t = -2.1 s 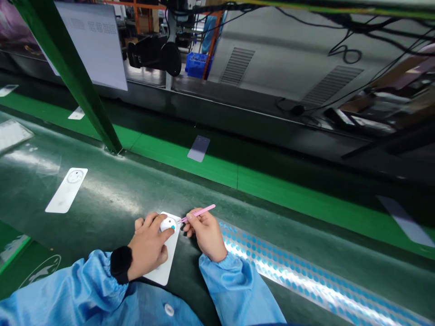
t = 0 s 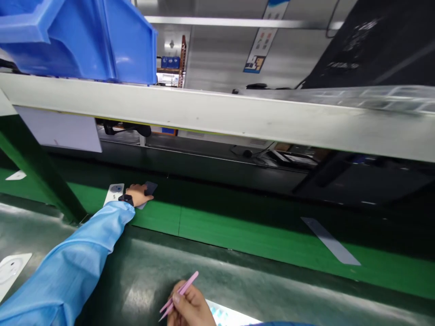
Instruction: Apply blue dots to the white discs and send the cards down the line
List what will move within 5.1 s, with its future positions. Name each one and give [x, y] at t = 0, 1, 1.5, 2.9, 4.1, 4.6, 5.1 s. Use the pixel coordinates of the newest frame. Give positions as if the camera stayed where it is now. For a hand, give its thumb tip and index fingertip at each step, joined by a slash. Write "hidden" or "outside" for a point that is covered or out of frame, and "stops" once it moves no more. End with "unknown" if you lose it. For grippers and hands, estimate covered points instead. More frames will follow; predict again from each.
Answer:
pink tweezers: [179, 295] [200, 292] [199, 278] [174, 310] [175, 307] [175, 310] [175, 313]
white card with disc: [148, 192] outside outside outside outside stops
left hand: [149, 195]/[144, 190] outside outside outside outside outside outside
right hand: [170, 300]/[170, 300] [183, 296]/[191, 293] [182, 281]/[192, 280] [154, 314]/[166, 319] [155, 310]/[165, 319] [156, 311]/[164, 321] [155, 314]/[163, 323]

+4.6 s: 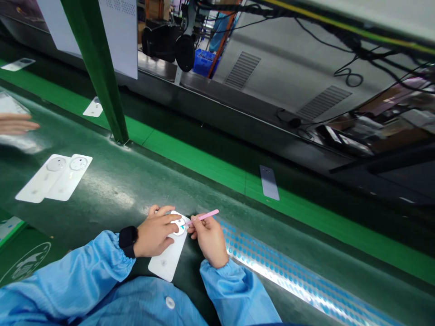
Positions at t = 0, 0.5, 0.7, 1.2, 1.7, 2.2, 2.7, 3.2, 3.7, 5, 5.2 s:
pink tweezers: [203, 217] [203, 219] [203, 219] [209, 222] [209, 223] [208, 222] [208, 221] [212, 220] [216, 220] [213, 218] [218, 219]
white card with disc: [169, 248] [169, 248] [169, 248] [167, 247] [165, 247] [166, 247] [164, 245] [162, 241] [163, 232] [154, 138] [154, 138]
white card with disc: [269, 182] [269, 182] [269, 182] [269, 182] [269, 182] [269, 182] [269, 182] [269, 182] [269, 182] [224, 140] [224, 148]
blue dot sticker: [183, 227] [183, 227] [184, 228] hidden hidden hidden hidden [179, 224] [173, 216] hidden hidden
left hand: [172, 240]/[176, 235] [173, 241]/[181, 232] [174, 241]/[182, 231] [172, 241]/[181, 230] [170, 239]/[180, 229] [170, 239]/[180, 230] [168, 238]/[178, 230] [170, 241]/[177, 226] [168, 231]/[178, 209] [209, 149]/[208, 143] [187, 147]/[191, 143]
right hand: [189, 214]/[191, 221] [190, 215]/[191, 222] [192, 216]/[191, 222] [199, 218]/[196, 222] [198, 219]/[196, 223] unknown

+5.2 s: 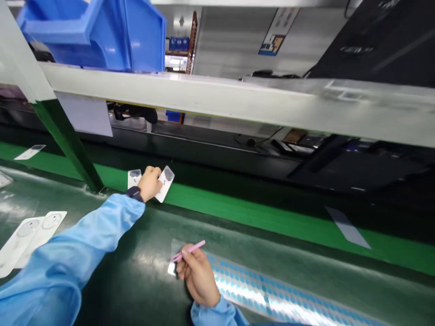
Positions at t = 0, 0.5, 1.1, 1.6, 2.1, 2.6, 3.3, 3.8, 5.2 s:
pink tweezers: [188, 251] [201, 249] [197, 254] [189, 256] [177, 247] [178, 246] [176, 248] [177, 248] [184, 252]
white card with disc: [164, 184] [134, 278] [130, 280] [139, 294] [141, 295] [142, 294] [142, 295] [142, 295] [145, 295]
blue dot sticker: hidden hidden [182, 274] [173, 276] [159, 269] stops
left hand: [156, 184]/[160, 180] [136, 283]/[141, 277] [130, 307]/[147, 288] [148, 301]/[156, 267] [156, 308]/[159, 272] [156, 308]/[159, 274] [155, 306]/[159, 276] [154, 303]/[162, 276] [152, 303]/[159, 273]
right hand: [184, 248]/[183, 256] [186, 250]/[194, 253] [182, 255]/[192, 260] [176, 254]/[183, 262] [163, 248]/[170, 255] [163, 249]/[169, 256] [163, 249]/[169, 256] [164, 249]/[169, 257] [173, 251]/[174, 257]

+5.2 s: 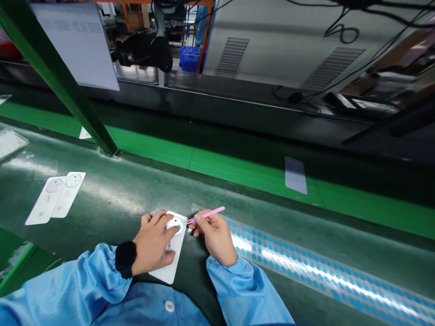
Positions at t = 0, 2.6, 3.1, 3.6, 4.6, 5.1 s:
pink tweezers: [205, 216] [252, 154] [238, 184] [215, 230] [225, 209] [225, 209]
white card with disc: [169, 248] [126, 132] stops
white card with disc: [295, 175] [260, 152] [216, 191] [162, 239] [171, 243] [171, 245]
right hand: [195, 214]/[194, 218] [254, 165]/[254, 161] unknown

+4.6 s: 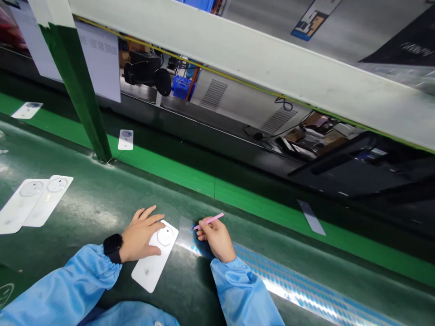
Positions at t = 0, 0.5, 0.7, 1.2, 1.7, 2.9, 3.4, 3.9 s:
pink tweezers: [209, 222] [209, 222] [208, 221] [191, 229] [189, 227] [188, 229] [188, 229] [192, 230]
blue dot sticker: hidden hidden [191, 230] [169, 241] [168, 240] [168, 239] [169, 239] hidden
left hand: [159, 251]/[164, 230] [160, 255]/[165, 231] [160, 255]/[165, 231] [161, 256]/[164, 234] [160, 257]/[164, 236] [160, 256]/[166, 242] stops
right hand: [196, 219]/[200, 224] [196, 220]/[200, 224] [198, 219]/[202, 224] [176, 227]/[180, 234] [175, 224]/[178, 231] [176, 225]/[177, 233] [176, 225]/[177, 232] [182, 226]/[181, 231]

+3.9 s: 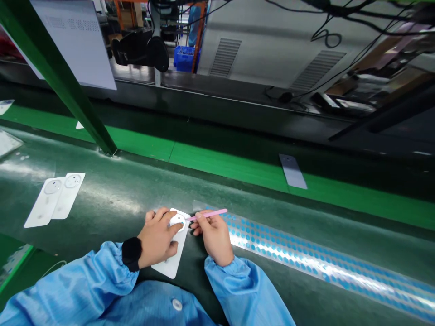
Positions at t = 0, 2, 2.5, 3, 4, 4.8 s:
pink tweezers: [207, 215] hidden [214, 212] [251, 210] [227, 199] [220, 209]
white card with disc: [171, 244] [176, 193] [112, 127] stops
white card with disc: [69, 196] [69, 196] [69, 196] [98, 203] [151, 230] [170, 242]
left hand: [176, 243]/[182, 227] [181, 185]/[188, 170] [116, 158]/[115, 154] [100, 212]/[113, 205] [148, 232]/[156, 224] [177, 243]/[176, 224]

